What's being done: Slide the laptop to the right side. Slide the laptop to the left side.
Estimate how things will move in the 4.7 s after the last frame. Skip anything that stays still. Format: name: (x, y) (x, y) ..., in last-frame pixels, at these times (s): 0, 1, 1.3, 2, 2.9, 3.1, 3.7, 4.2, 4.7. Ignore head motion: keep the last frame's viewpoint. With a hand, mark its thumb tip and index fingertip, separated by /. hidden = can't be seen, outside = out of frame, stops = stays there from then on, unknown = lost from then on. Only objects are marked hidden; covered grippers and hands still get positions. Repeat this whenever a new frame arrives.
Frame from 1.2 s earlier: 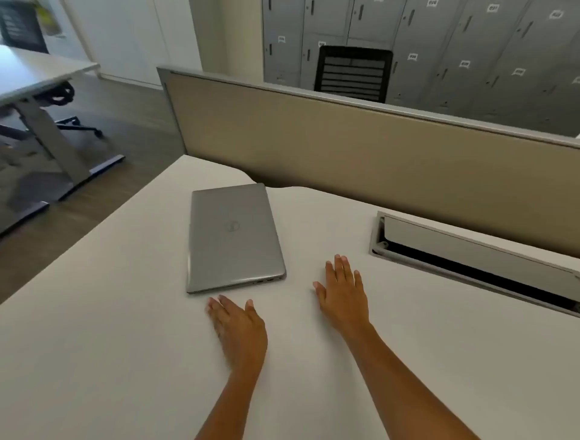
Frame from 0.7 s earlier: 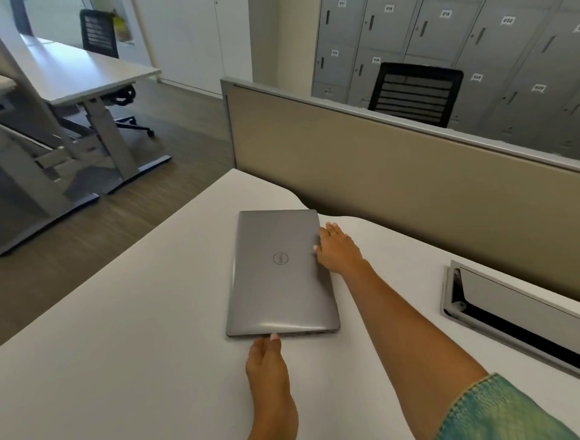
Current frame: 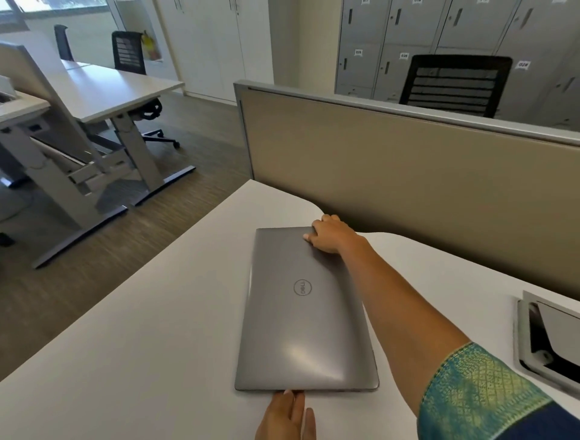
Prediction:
closed silver Dell laptop: (303, 295) outside outside outside outside outside outside outside outside
left hand: (285, 390)/(273, 387) outside/(316, 430) outside outside outside outside outside outside outside
right hand: (306, 235)/(317, 229) outside outside unknown

